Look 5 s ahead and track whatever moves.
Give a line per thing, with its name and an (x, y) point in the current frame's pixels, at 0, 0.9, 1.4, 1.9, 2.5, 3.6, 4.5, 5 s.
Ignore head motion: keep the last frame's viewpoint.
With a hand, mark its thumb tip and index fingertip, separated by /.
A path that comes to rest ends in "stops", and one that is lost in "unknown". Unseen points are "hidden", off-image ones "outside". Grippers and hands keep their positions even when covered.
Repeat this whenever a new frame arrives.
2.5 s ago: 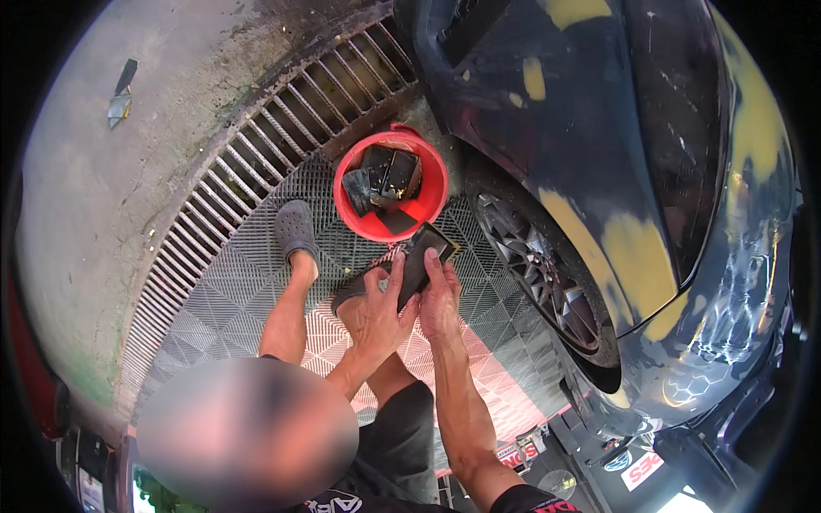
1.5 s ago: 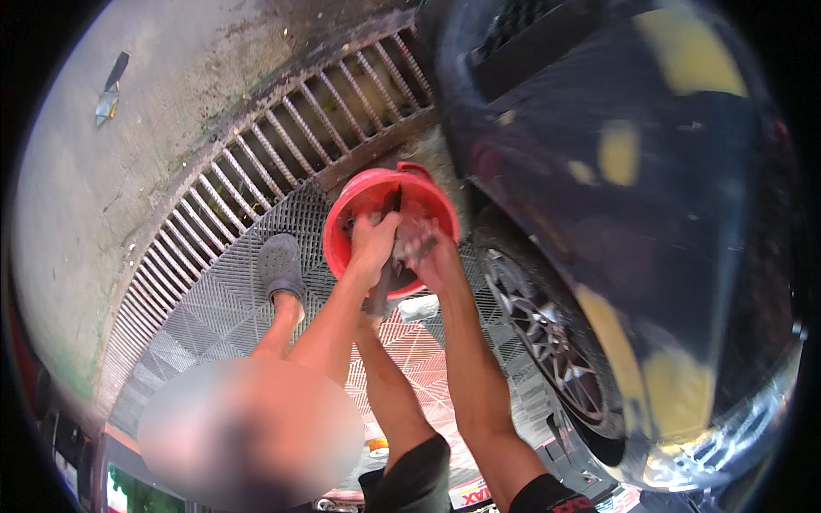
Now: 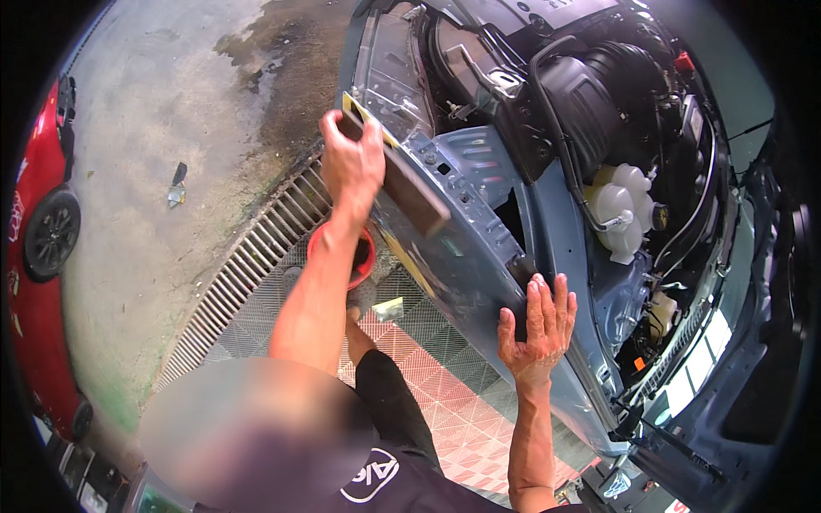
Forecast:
long black sanding block wrapped in sandpaper: (395, 176) (391, 193) (408, 200) (368, 159) (371, 159) (401, 206) (349, 166) (347, 152)
left hand: (376, 122)/(339, 116) (392, 130)/(370, 101) (422, 143)/(401, 104) (389, 106)/(368, 77) (379, 105)/(358, 81) (412, 148)/(396, 113) (371, 115)/(355, 90) (359, 104)/(343, 84)
right hand: (510, 312)/(534, 283) (511, 319)/(533, 292) (517, 320)/(536, 294) stops

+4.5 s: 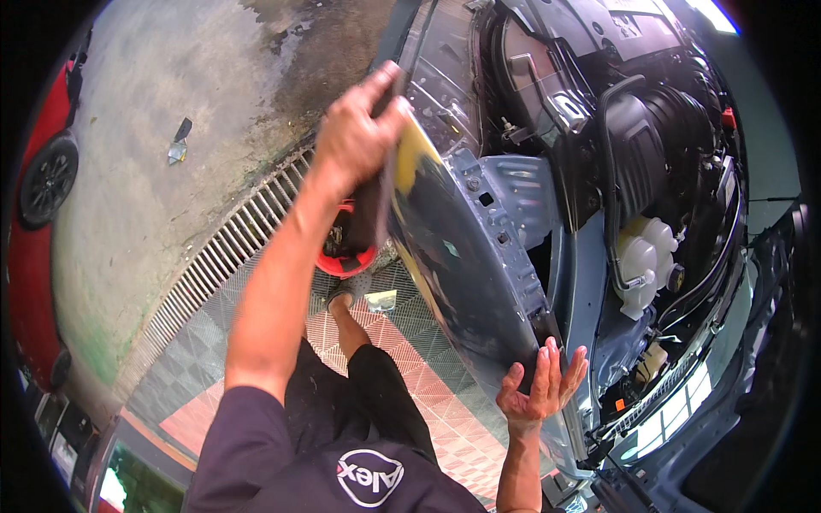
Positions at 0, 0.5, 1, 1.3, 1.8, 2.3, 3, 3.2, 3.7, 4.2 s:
long black sanding block wrapped in sandpaper: (376, 167) (375, 148) (426, 225) (426, 220) (425, 221) (390, 160) (292, 286) (285, 280) (266, 284) (288, 287)
left hand: (413, 114)/(398, 79) (400, 97)/(384, 68) (452, 162)/(441, 113) (451, 154)/(441, 109) (455, 158)/(446, 109) (415, 105)/(402, 67) (296, 243)/(287, 216) (292, 239)/(284, 211) (272, 249)/(265, 220) (299, 250)/(291, 216)
right hand: (523, 367)/(545, 347) (522, 366)/(544, 346) (525, 368)/(547, 348) (524, 368)/(547, 348) (524, 370)/(545, 351) (515, 369)/(543, 345) (373, 168)/(406, 108) (375, 166)/(404, 108) (375, 173)/(430, 120) (387, 211)/(443, 155)

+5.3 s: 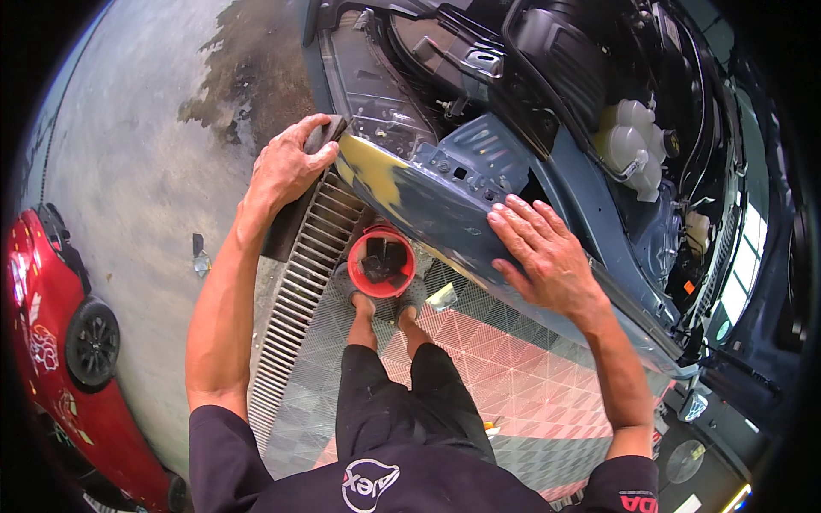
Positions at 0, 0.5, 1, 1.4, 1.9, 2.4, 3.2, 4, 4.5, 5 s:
long black sanding block wrapped in sandpaper: (298, 190) (349, 233) (339, 210) (329, 198) (307, 187) (361, 206) (414, 227) (402, 210) (347, 185) (370, 217)
left hand: (336, 145)/(322, 117) (391, 183)/(388, 148) (383, 168)/(367, 137) (366, 152)/(351, 124) (325, 136)/(305, 119) (360, 149)/(336, 129) (417, 186)/(383, 164) (390, 162)/(361, 142) (347, 138)/(324, 122) (375, 160)/(356, 132)

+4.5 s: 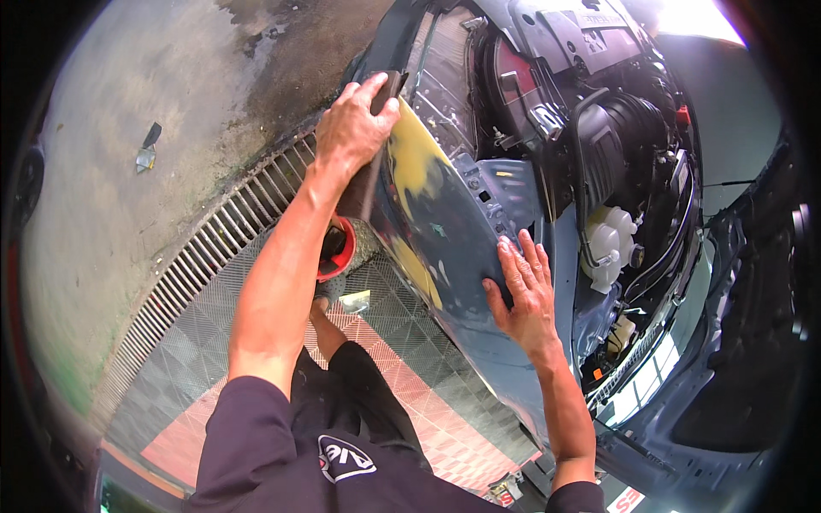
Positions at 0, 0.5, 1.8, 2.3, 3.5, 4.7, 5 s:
long black sanding block wrapped in sandpaper: (369, 147) (380, 189) (286, 338) (314, 345) (427, 231) (399, 182) (402, 176)
left hand: (403, 106)/(387, 78) (418, 141)/(413, 107) (296, 304)/(284, 273) (316, 313)/(305, 284) (432, 200)/(394, 175) (415, 135)/(396, 105) (427, 147)/(414, 108)
right hand: (492, 282)/(503, 244) (488, 286)/(499, 249) (388, 142)/(392, 101) (420, 210)/(411, 168) (497, 246)/(487, 211) (490, 266)/(481, 231) (489, 261)/(482, 223)

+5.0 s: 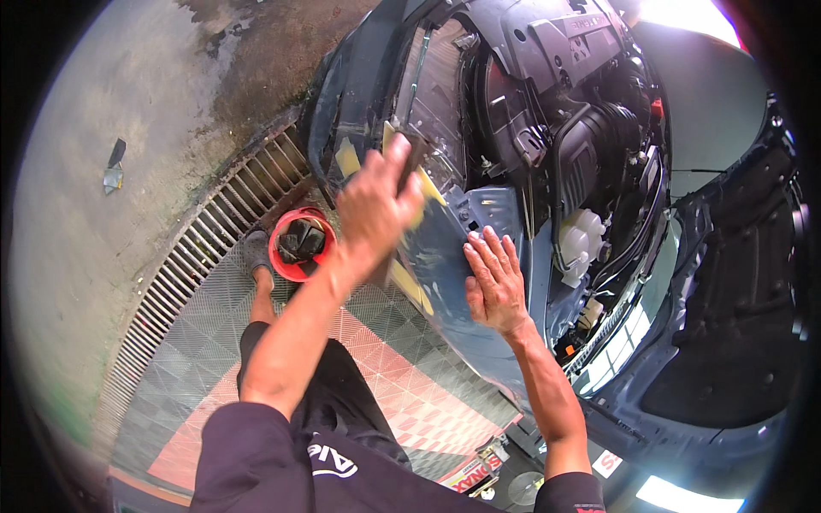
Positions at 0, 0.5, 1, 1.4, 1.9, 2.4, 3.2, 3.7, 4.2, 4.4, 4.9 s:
long black sanding block wrapped in sandpaper: (394, 209) (424, 251) (295, 248) (264, 294) (282, 290) (333, 280) (263, 305) (268, 301) (282, 306) stops
left hand: (416, 179)/(402, 139) (451, 243)/(456, 198) (300, 204)/(276, 179) (264, 248)/(244, 224) (287, 252)/(268, 223) (341, 246)/(328, 219) (270, 287)/(256, 274) (278, 291)/(266, 273) (289, 290)/(279, 274) stops
right hand: (474, 278)/(467, 245) (471, 279)/(466, 246) (381, 185)/(401, 141) (387, 206)/(421, 169) (384, 178)/(415, 152) (450, 282)/(471, 245) (310, 238)/(300, 241) (319, 226)/(308, 228) (435, 248)/(445, 227) (408, 184)/(408, 141) (412, 200)/(407, 158)

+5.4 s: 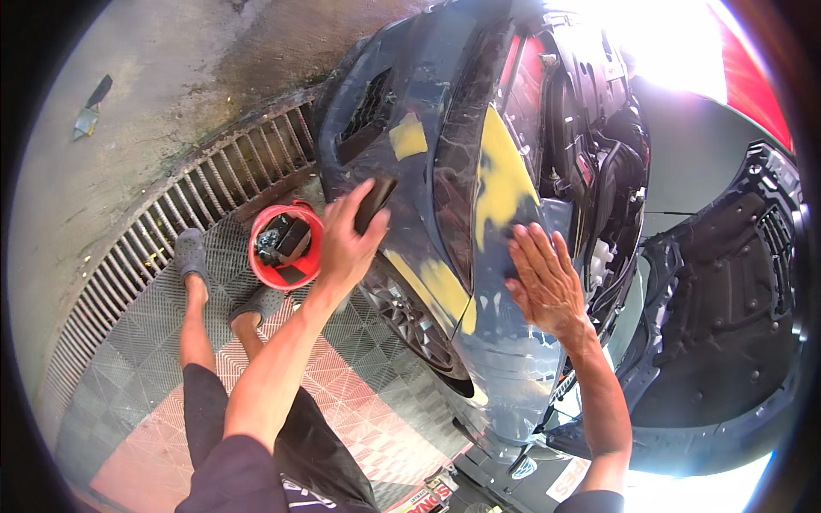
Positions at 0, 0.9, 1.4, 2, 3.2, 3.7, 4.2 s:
long black sanding block wrapped in sandpaper: (355, 237) (395, 160) (395, 175) (401, 142) (395, 190) (389, 154) (392, 227)
left hand: (385, 216)/(369, 182) (417, 123)/(404, 96) (425, 145)/(410, 117) (425, 113)/(414, 84) (419, 164)/(409, 133) (408, 123)/(398, 96) (403, 194)/(377, 169)

